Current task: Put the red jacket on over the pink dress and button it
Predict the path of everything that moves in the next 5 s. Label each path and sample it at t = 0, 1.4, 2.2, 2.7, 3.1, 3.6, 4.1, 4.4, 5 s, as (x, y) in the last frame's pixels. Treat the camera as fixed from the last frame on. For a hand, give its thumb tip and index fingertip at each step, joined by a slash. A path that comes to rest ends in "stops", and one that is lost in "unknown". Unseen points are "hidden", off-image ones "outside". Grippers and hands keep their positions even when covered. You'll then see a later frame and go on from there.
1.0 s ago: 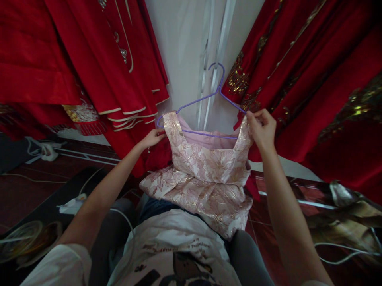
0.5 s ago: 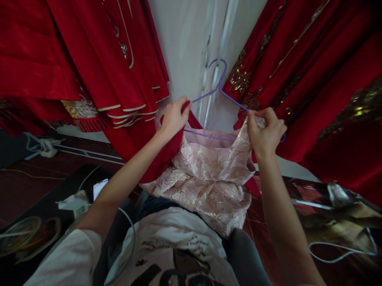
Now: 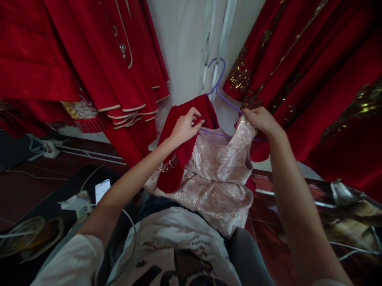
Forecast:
red jacket with jeweled clasps: (182, 139) (209, 114) (210, 120) (212, 117) (211, 140) (210, 142) stops
pink brocade dress: (209, 179) (196, 197) stops
left hand: (203, 120)/(200, 118) (189, 113)/(186, 110) (193, 125)/(193, 122) (200, 129)/(201, 127) (199, 136)/(202, 128) (201, 137)/(200, 134) (205, 136)/(206, 134) (208, 137)/(207, 136) (208, 138)/(209, 138)
right hand: (243, 112)/(243, 121) (278, 103)/(275, 97) (277, 134)/(274, 123) (232, 137)/(235, 132) (203, 139)/(207, 130) (209, 134)/(207, 130) (211, 133)/(210, 126) (212, 134)/(210, 128) (210, 136)/(209, 130)

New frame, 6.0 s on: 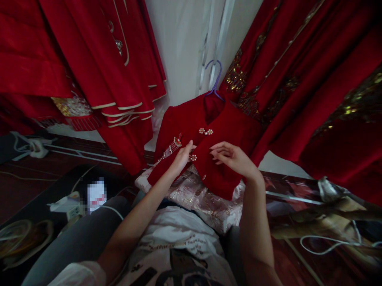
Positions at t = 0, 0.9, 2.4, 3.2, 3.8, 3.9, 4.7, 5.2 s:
left hand: (193, 141)/(200, 151) (184, 144)/(180, 138) (183, 172)/(179, 165) (182, 166)/(185, 166) (181, 164)/(182, 164) (181, 165)/(181, 165) (181, 163)/(181, 161) (184, 163)/(182, 161)
right hand: (213, 155)/(211, 150) (197, 152)/(199, 146) (200, 164)/(200, 159) (200, 167)/(200, 161) (186, 166)/(190, 159) (184, 166)/(188, 158) (185, 161)/(185, 158) (185, 160)/(185, 159)

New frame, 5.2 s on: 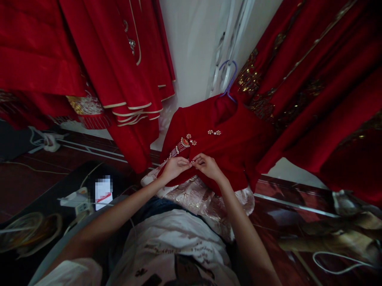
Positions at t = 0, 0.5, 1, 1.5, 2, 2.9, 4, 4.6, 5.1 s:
red jacket with jeweled clasps: (214, 143) (214, 143) (214, 144) (214, 144) (214, 144) (217, 145) (228, 149) (226, 118) (227, 119)
left hand: (192, 166)/(189, 164) (191, 166)/(189, 163) (184, 162)/(186, 159) (191, 167)/(190, 165) (191, 167)/(191, 166) (197, 143)/(198, 144) (218, 130)/(221, 125) (181, 112)/(177, 105) (178, 103)/(178, 107)
right hand: (193, 163)/(193, 161) (193, 162)/(193, 161) (205, 166)/(203, 162) (197, 168)/(195, 164) (194, 167)/(194, 164) (203, 171)/(200, 168) (226, 134)/(224, 124) (242, 129)/(253, 121) (263, 112)/(265, 125)

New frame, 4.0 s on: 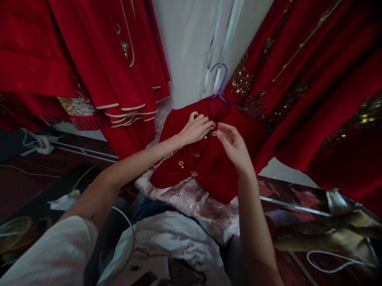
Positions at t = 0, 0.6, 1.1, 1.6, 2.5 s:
red jacket with jeweled clasps: (210, 148) (209, 118) (211, 119) (161, 156) (161, 156)
pink brocade dress: (194, 199) (194, 199) (194, 199) (202, 180) (200, 184)
left hand: (210, 130)/(213, 126) (174, 113)/(170, 106) (172, 104)/(171, 108) unknown
right hand: (215, 134)/(215, 125) (232, 130)/(243, 121) (252, 113)/(255, 125) (270, 119)/(267, 121) (249, 146)/(248, 146)

